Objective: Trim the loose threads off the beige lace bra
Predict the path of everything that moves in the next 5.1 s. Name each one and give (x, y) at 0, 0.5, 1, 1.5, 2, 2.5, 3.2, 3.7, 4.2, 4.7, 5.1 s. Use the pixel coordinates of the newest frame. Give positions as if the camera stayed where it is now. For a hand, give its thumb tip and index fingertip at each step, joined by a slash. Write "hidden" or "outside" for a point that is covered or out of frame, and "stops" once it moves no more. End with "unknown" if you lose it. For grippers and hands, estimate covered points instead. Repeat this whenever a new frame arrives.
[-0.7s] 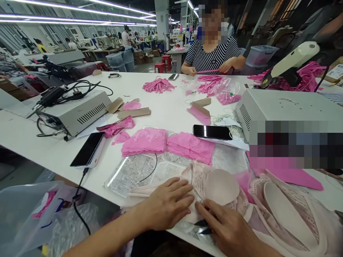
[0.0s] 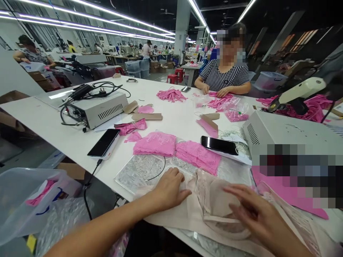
beige lace bra: (236, 211) (241, 224) (243, 223) (249, 225) (256, 209) (233, 229) (211, 218) (210, 217) (206, 207) (206, 209) (208, 210)
black thread snips: (251, 213) (263, 199) (255, 186) (300, 190) (290, 215) (277, 244) (213, 190) (185, 166) (185, 162) (181, 162) (252, 177)
left hand: (188, 195)/(184, 184) (200, 178)/(195, 180) (216, 176)/(197, 177) (213, 187)/(193, 183) (191, 188)/(190, 193) (165, 213)/(184, 204) (167, 190)/(163, 185) (168, 181)/(170, 174) (172, 179)/(173, 177) (173, 185)/(176, 173) (166, 177)/(168, 168)
right hand: (233, 205)/(223, 189) (257, 197)/(249, 189) (255, 192)/(251, 190) (287, 189)/(277, 191) (342, 236)/(334, 239) (261, 232)/(250, 219) (180, 182)/(186, 187) (175, 174)/(182, 176) (176, 166)/(176, 169) (171, 170)/(171, 172) (234, 177)/(228, 176)

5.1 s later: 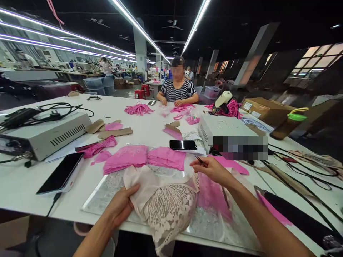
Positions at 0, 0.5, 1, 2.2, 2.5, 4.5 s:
beige lace bra: (180, 200) (181, 196) (180, 190) (178, 190) (182, 195) (174, 203)
black thread snips: (202, 162) (216, 162) (223, 161) (236, 174) hidden (158, 176)
left hand: (141, 186)/(143, 178) (140, 182)/(140, 175) (135, 177)/(136, 171) (134, 178)/(137, 170) (137, 180)/(144, 174) (143, 205)/(145, 195)
right hand: (191, 166)/(189, 167) (211, 165)/(208, 161) (215, 164)/(217, 167) (227, 178)/(223, 172) unknown

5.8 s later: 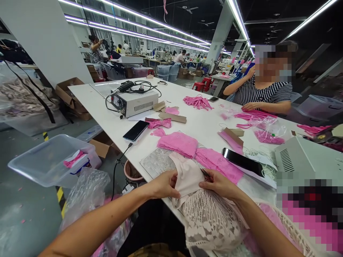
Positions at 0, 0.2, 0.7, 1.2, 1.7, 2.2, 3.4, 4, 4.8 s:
beige lace bra: (221, 218) (221, 217) (220, 220) (227, 214) (225, 214) (225, 218) stops
black thread snips: (206, 175) (206, 175) (206, 178) (205, 173) (205, 173) (224, 176) (219, 189) (220, 191) (222, 185)
left hand: (182, 201)/(189, 181) (180, 198)/(187, 182) (183, 191)/(186, 178) (187, 182)/(188, 174) (189, 181)/(187, 177) (196, 183)/(195, 179) (201, 183)/(198, 181) stops
right hand: (198, 185)/(196, 180) (198, 186)/(197, 180) (199, 187)/(197, 182) (198, 180)/(196, 180) (198, 176)/(202, 181) (209, 177)/(207, 177) (207, 183)/(208, 188) (207, 184)/(207, 189) (209, 182)/(210, 189)

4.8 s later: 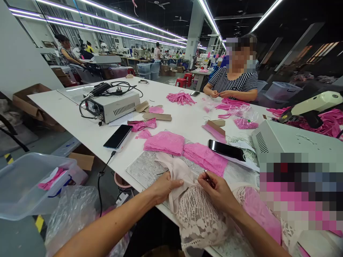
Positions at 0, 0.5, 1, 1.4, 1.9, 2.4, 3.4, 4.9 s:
beige lace bra: (214, 214) (213, 213) (209, 220) (210, 216) (211, 212) (212, 214) (215, 210) (212, 213)
black thread snips: (210, 179) (217, 182) (198, 187) (195, 172) (194, 170) (192, 175) (203, 214) (194, 179)
left hand: (188, 185)/(187, 180) (185, 181)/(185, 178) (175, 196)/(176, 186) (179, 184)/(183, 179) (181, 200)/(180, 189) (168, 181)/(163, 190) (183, 186)/(189, 183) (172, 209)/(182, 204)
right hand: (197, 178)/(199, 186) (205, 177)/(207, 186) (192, 187)/(189, 186) (185, 175)/(187, 177) (186, 170)/(190, 174) (184, 174)/(187, 178) (209, 216)/(185, 197) (188, 177)/(192, 182)

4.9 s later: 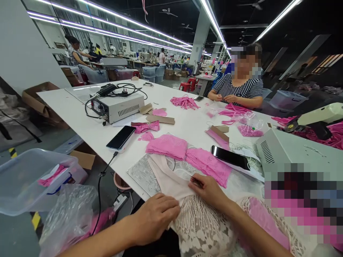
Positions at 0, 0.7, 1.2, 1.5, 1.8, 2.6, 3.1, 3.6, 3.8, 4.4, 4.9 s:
beige lace bra: (214, 220) (208, 227) (209, 228) (210, 229) (206, 206) (203, 223) (207, 224) (208, 219) (207, 217) (213, 207) (215, 206)
black thread snips: (197, 183) (196, 200) (195, 205) (181, 204) (199, 239) (195, 197) (188, 196) (189, 177) (190, 174) (200, 229) (195, 223)
left hand: (173, 213)/(184, 208) (168, 211)/(172, 205) (170, 202)/(175, 198) (169, 204)/(177, 192) (168, 200)/(174, 190) (169, 205)/(177, 198) (169, 205)/(175, 195) (170, 215)/(175, 202) (168, 215)/(174, 205) (161, 203)/(168, 202) (171, 195)/(180, 183)
right hand: (190, 180)/(194, 185) (191, 198)/(183, 195) (193, 202)/(181, 200) (184, 203)/(176, 205) (187, 232)/(194, 247) (185, 198)/(184, 198) (186, 195)/(182, 196) (182, 178)/(188, 185) (183, 174)/(188, 180) (204, 225)/(190, 228) (207, 221)/(183, 208)

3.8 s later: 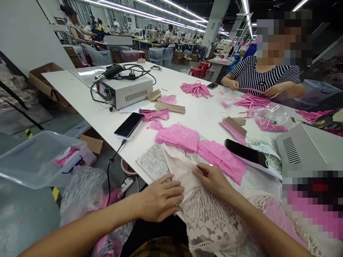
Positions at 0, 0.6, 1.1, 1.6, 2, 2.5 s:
beige lace bra: (222, 218) (229, 208) (230, 207) (232, 206) (228, 211) (255, 241)
black thread snips: (202, 171) (214, 229) (207, 221) (211, 221) (206, 223) (249, 180)
left hand: (179, 211)/(185, 201) (172, 198)/(179, 197) (181, 190)/(191, 179) (169, 206)/(182, 200) (172, 201)/(177, 203) (222, 189)/(217, 179)
right hand: (195, 169)/(200, 176) (217, 225)/(202, 226) (219, 220)/(194, 205) (220, 219)/(201, 213) (205, 215)/(192, 207) (228, 179)/(224, 180)

